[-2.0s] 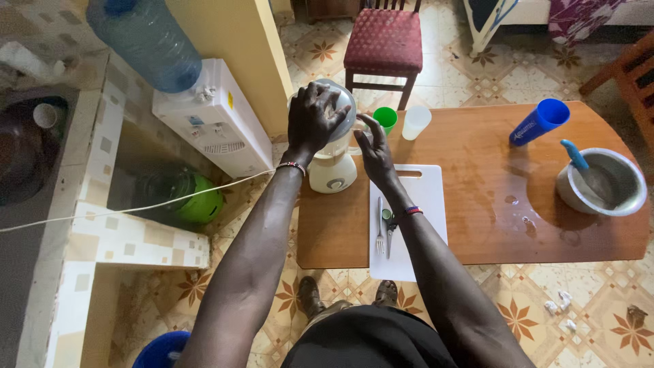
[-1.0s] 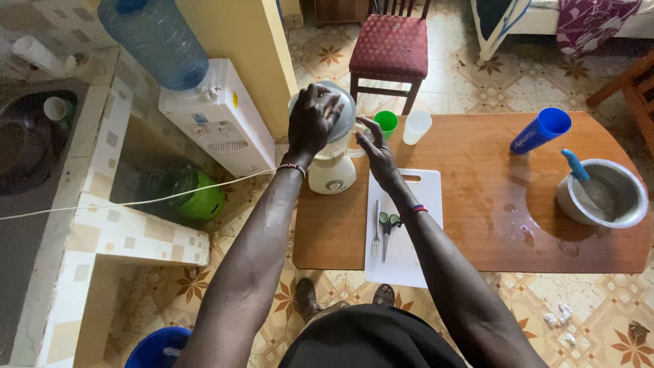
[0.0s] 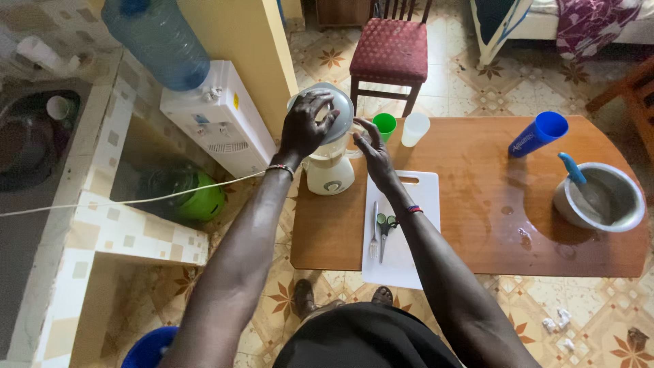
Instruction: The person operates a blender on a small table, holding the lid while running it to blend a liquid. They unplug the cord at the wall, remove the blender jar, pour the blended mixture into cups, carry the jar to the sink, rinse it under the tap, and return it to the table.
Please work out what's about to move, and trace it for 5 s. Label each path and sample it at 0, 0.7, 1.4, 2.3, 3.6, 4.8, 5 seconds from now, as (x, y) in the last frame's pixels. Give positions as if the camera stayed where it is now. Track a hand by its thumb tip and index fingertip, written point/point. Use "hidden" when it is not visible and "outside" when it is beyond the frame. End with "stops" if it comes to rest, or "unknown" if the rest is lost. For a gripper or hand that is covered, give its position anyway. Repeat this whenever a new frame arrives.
left hand: (336, 112)/(331, 97) (336, 112)/(329, 97) (337, 113)/(327, 92) (333, 115)/(328, 99) (337, 129)/(325, 101) (333, 124)/(319, 98) (331, 124)/(316, 96)

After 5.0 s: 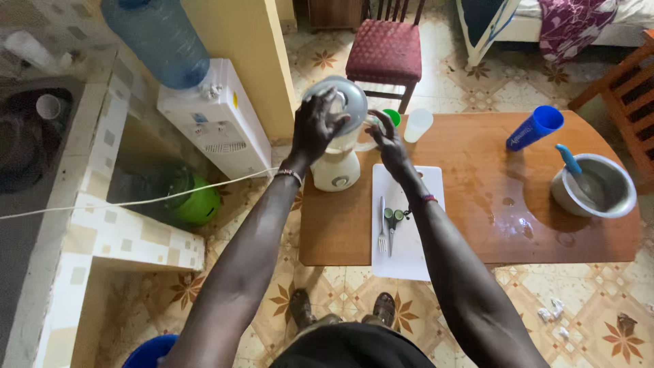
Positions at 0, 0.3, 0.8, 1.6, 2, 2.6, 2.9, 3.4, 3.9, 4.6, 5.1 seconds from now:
left hand: (348, 117)/(333, 88) (347, 122)/(330, 88) (349, 111)/(330, 79) (346, 109)/(331, 84) (345, 110)/(329, 87) (344, 106)/(330, 84) (345, 107)/(331, 84) (345, 108)/(329, 77) (346, 108)/(328, 89) (341, 101)/(327, 90) (335, 112)/(327, 89)
right hand: (373, 128)/(369, 115) (370, 129)/(367, 113) (338, 186)/(341, 185) (339, 185)/(337, 185) (342, 184)/(334, 187) (338, 183)/(333, 188) stops

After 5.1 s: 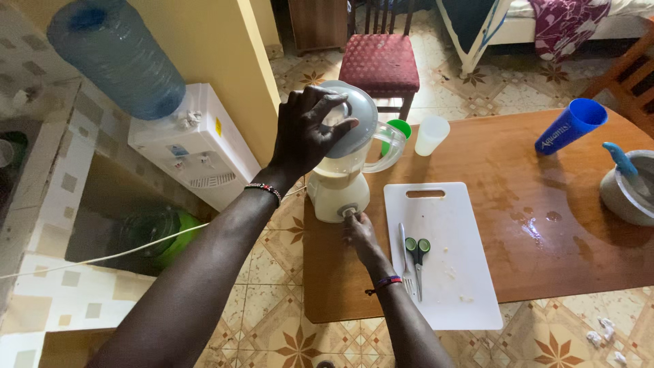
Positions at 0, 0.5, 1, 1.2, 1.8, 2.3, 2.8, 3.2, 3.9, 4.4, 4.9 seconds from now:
left hand: (356, 126)/(344, 99) (348, 124)/(336, 99) (350, 120)/(332, 92) (349, 120)/(332, 95) (346, 118)/(331, 96) (346, 118)/(330, 96) (349, 119)/(334, 96) (348, 121)/(333, 98) (350, 126)/(337, 96) (354, 139)/(335, 89) (352, 141)/(329, 88)

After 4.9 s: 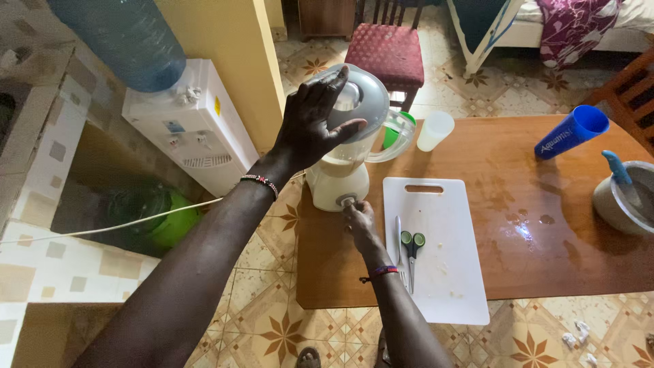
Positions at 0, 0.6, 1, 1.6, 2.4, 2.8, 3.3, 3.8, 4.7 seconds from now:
left hand: (362, 127)/(341, 70) (363, 126)/(342, 68) (362, 127)/(337, 64) (363, 123)/(337, 59) stops

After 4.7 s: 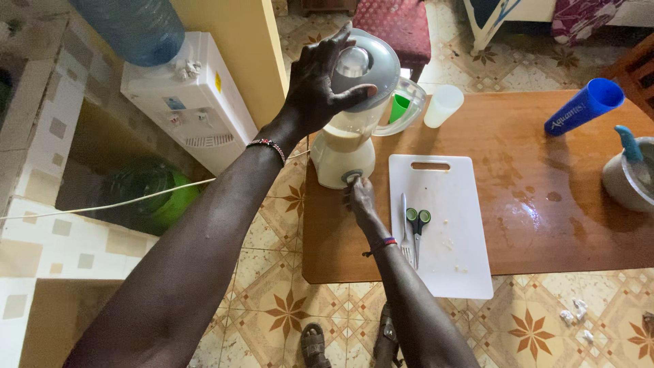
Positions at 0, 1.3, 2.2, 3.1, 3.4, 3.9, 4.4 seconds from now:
left hand: (374, 94)/(347, 27) (373, 98)/(351, 37) (369, 102)/(349, 43) (368, 105)/(347, 44) (368, 105)/(345, 42) stops

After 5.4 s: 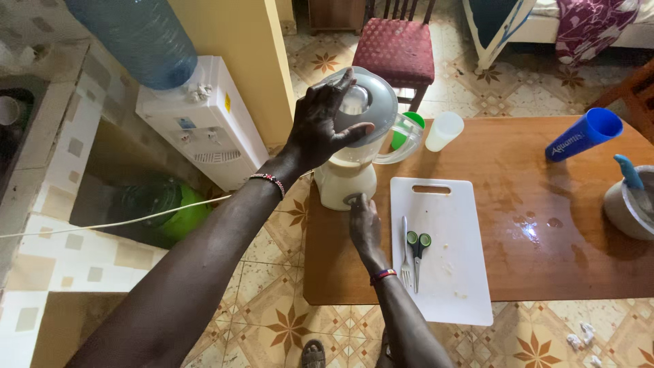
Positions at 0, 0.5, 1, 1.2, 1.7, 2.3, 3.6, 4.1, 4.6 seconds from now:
left hand: (371, 131)/(351, 73) (370, 134)/(351, 81) (366, 135)/(341, 88) (377, 150)/(353, 102) (369, 154)/(352, 98) (303, 102)/(313, 98) outside outside outside
right hand: (355, 202)/(354, 199) (364, 204)/(368, 205) (422, 131)/(424, 127) (403, 125)/(411, 106) (377, 149)/(376, 113) (378, 81)/(372, 76) outside outside outside

